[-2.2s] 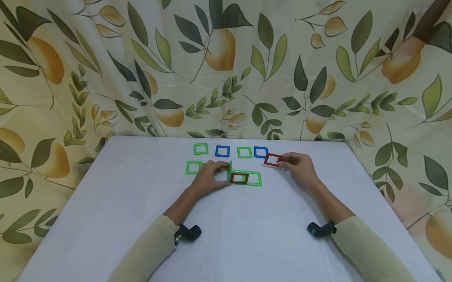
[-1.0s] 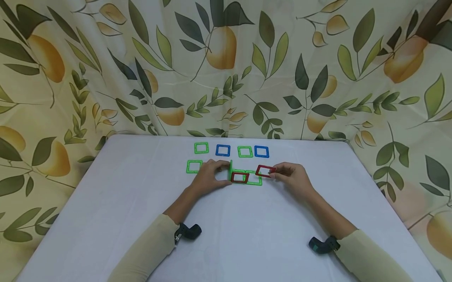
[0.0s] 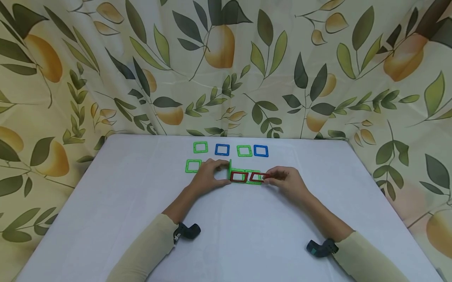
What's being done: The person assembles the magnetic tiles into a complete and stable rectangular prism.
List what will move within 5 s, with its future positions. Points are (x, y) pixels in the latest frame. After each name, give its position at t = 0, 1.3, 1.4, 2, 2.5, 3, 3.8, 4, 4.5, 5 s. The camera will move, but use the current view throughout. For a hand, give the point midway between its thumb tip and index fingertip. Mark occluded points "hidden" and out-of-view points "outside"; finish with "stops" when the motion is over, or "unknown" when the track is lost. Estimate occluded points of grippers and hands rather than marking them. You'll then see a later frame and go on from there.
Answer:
red square magnetic tile: (258, 177) (255, 178) (254, 178) (254, 178) (254, 181) (252, 185) (239, 191) (235, 190) (232, 187) (232, 186)
left hand: (238, 173) (238, 172) (238, 173) (239, 177) (239, 174) (241, 172) (241, 169) (241, 167) (239, 163) (239, 164)
right hand: (272, 178) (268, 180) (268, 180) (267, 181) (265, 184) (261, 189) (250, 197) (248, 200) (250, 192) (261, 173)

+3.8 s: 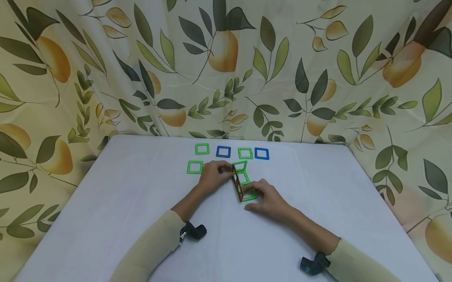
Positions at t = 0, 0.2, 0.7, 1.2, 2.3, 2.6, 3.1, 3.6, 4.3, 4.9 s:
right hand: (250, 199) (248, 201) (251, 193) (262, 175) (274, 154) (274, 152) (275, 150) (274, 151) (275, 154) (277, 158)

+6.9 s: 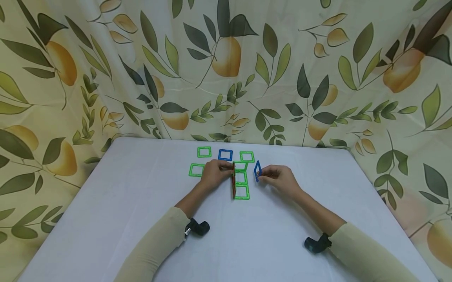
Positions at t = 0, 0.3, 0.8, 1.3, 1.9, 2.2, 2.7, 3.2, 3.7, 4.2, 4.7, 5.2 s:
blue square magnetic tile: (258, 171) (255, 173) (251, 173) stops
right hand: (267, 177) (265, 179) (261, 180) (258, 181) (256, 180) (257, 181) (257, 181) (262, 174) (265, 165) (264, 161) (262, 157) (262, 153)

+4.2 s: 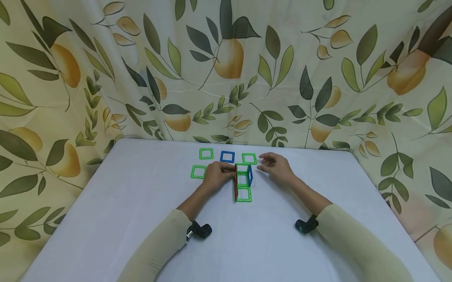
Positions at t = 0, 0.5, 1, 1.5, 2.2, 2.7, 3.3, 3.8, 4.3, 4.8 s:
green square magnetic tile: (249, 158) (249, 158) (249, 158) (249, 158) (251, 158) (252, 158) (256, 159) (259, 162) (261, 167) (262, 174)
right hand: (267, 163) (264, 159) (264, 155) (263, 155) (264, 157) (266, 158) (270, 160) (270, 165) (271, 173) (272, 180)

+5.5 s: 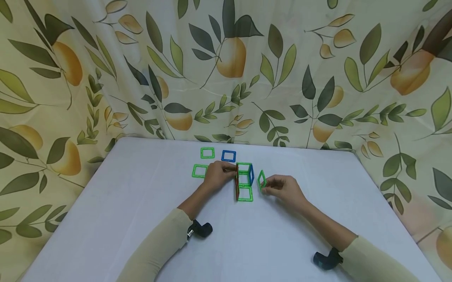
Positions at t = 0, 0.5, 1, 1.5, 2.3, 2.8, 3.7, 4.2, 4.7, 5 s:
green square magnetic tile: (261, 181) (261, 185) (257, 189) (256, 190) (254, 191) stops
right hand: (271, 189) (270, 193) (267, 198) (263, 198) (260, 197) (259, 197) (258, 197) (258, 200) stops

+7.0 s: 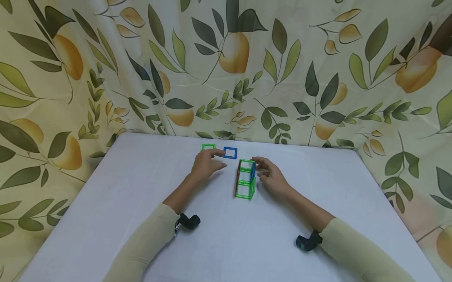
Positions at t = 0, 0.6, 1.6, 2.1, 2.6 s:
red square magnetic tile: (237, 188) (235, 188) (236, 175) (239, 171) (240, 170)
blue square magnetic tile: (253, 172) (254, 174) (258, 180) (258, 184) (258, 184)
green square magnetic tile: (252, 189) (252, 189) (243, 188) (240, 184) (240, 183)
left hand: (233, 159) (219, 169) (214, 164) stops
right hand: (264, 167) (265, 168) (275, 177) (275, 184) (275, 183)

